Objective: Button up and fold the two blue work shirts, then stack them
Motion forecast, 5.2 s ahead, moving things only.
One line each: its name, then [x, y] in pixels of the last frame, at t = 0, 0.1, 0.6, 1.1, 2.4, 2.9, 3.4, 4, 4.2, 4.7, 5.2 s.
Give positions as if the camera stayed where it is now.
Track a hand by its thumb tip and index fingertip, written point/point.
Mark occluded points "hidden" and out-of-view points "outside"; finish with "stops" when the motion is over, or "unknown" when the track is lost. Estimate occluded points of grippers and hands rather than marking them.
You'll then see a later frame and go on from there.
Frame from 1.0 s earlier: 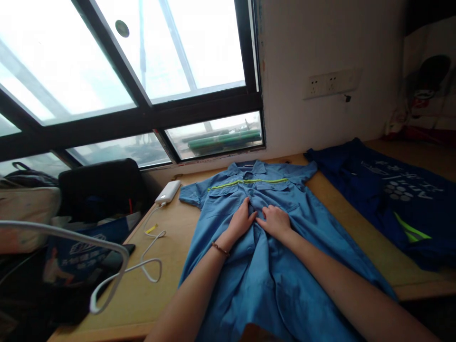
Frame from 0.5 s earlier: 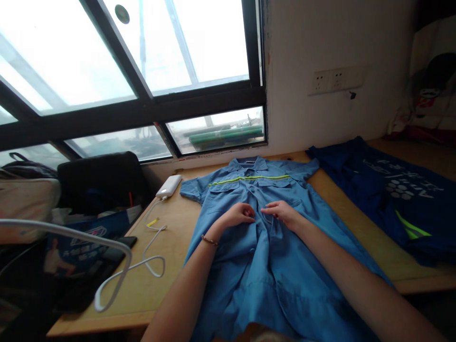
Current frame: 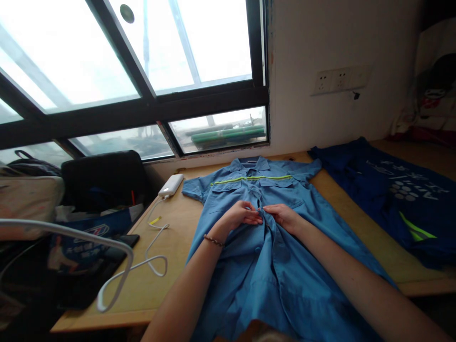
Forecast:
light blue work shirt with yellow stripe: [265, 233] [265, 233] [265, 233] [264, 234] [263, 233] [263, 235] [266, 220] [268, 226] [266, 227] stops
left hand: [261, 214]/[257, 213] [260, 214]/[256, 212] [261, 211]/[256, 210] [262, 211]/[257, 206] [258, 213]/[253, 205] [262, 208]/[256, 201] [262, 195]/[261, 187] [266, 221]/[264, 218] [266, 222]/[264, 221] [260, 208]/[255, 211] [259, 210]/[256, 209]
right hand: [264, 211]/[259, 210] [264, 210]/[259, 209] [262, 210]/[261, 210] [263, 214]/[263, 212] [261, 214]/[257, 205] [263, 221]/[264, 215] [268, 212]/[273, 206] [277, 216]/[275, 213] [271, 216]/[269, 211] [267, 217]/[265, 208] [269, 210]/[272, 210]

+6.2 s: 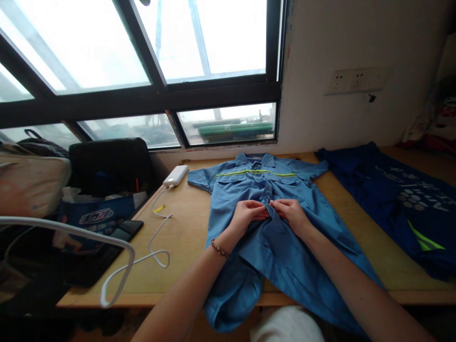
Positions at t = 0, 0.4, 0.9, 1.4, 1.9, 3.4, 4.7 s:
light blue work shirt with yellow stripe: [269, 226] [268, 226] [268, 226] [268, 226] [268, 226] [268, 224] [268, 203]
right hand: [272, 202]/[269, 206] [266, 211]/[267, 208] [263, 214]/[266, 208] [263, 213]/[267, 208] [263, 211]/[268, 207] [272, 202]/[276, 213] [289, 190]/[287, 190]

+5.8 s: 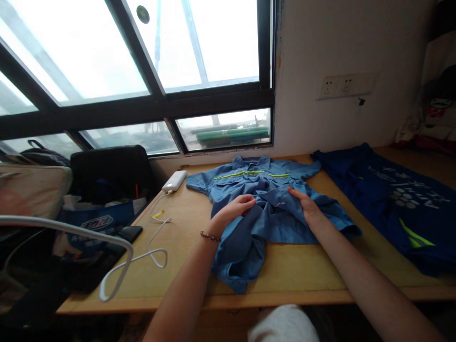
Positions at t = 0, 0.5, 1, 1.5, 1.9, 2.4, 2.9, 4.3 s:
left hand: [258, 204]/[254, 209] [259, 244]/[260, 241] [285, 248]/[281, 243] [271, 209]/[267, 210] [268, 206]/[265, 207] [270, 209]/[266, 208] [270, 207]/[268, 208] [263, 207]/[257, 204]
right hand: [286, 189]/[285, 189] [287, 189]/[285, 189] [285, 190]/[283, 193] [274, 201]/[273, 207] [273, 201]/[271, 208] [268, 208]/[266, 208] stops

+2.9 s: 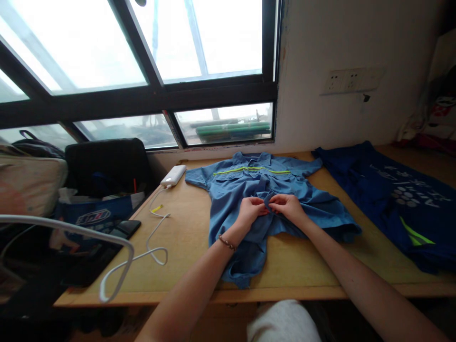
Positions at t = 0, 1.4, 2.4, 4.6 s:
light blue work shirt with yellow stripe: [266, 201] [266, 201] [267, 202] [275, 266]
left hand: [272, 203]/[269, 204] [264, 203]/[259, 200] [270, 205]/[266, 198] [201, 339]/[207, 310]
right hand: [269, 205]/[268, 204] [268, 204]/[267, 204] [269, 206]/[268, 201] [368, 272]/[352, 255]

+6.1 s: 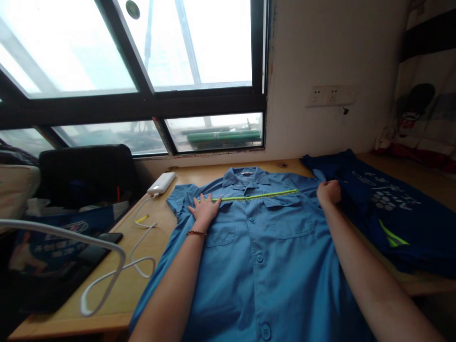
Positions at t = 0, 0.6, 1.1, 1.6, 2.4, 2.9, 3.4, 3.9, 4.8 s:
right hand: [325, 182]/[328, 182] [298, 180]/[295, 183] [295, 199]/[301, 203] [277, 197]/[278, 189] stops

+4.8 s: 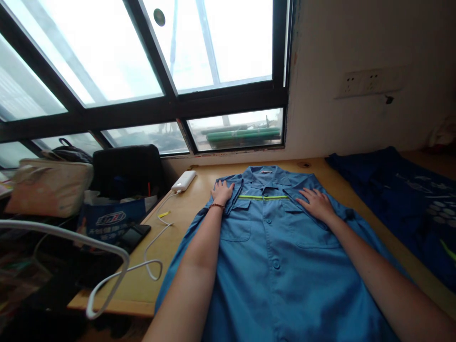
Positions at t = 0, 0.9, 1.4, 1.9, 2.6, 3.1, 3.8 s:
light blue work shirt with yellow stripe: [274, 251] [275, 252] [274, 248] [276, 215] [282, 242] [288, 253] [289, 261]
left hand: [233, 184]/[226, 181] [225, 184]/[218, 179] [224, 186]/[219, 186] [223, 143]/[220, 140] [206, 234]/[220, 212] [191, 267]/[199, 256] [188, 279]/[189, 260]
right hand: [298, 200]/[300, 191] [309, 186]/[309, 185] [306, 174]/[311, 174] [330, 115]/[328, 117] [370, 261]/[355, 229] [406, 313]/[388, 283] [422, 327]/[416, 315]

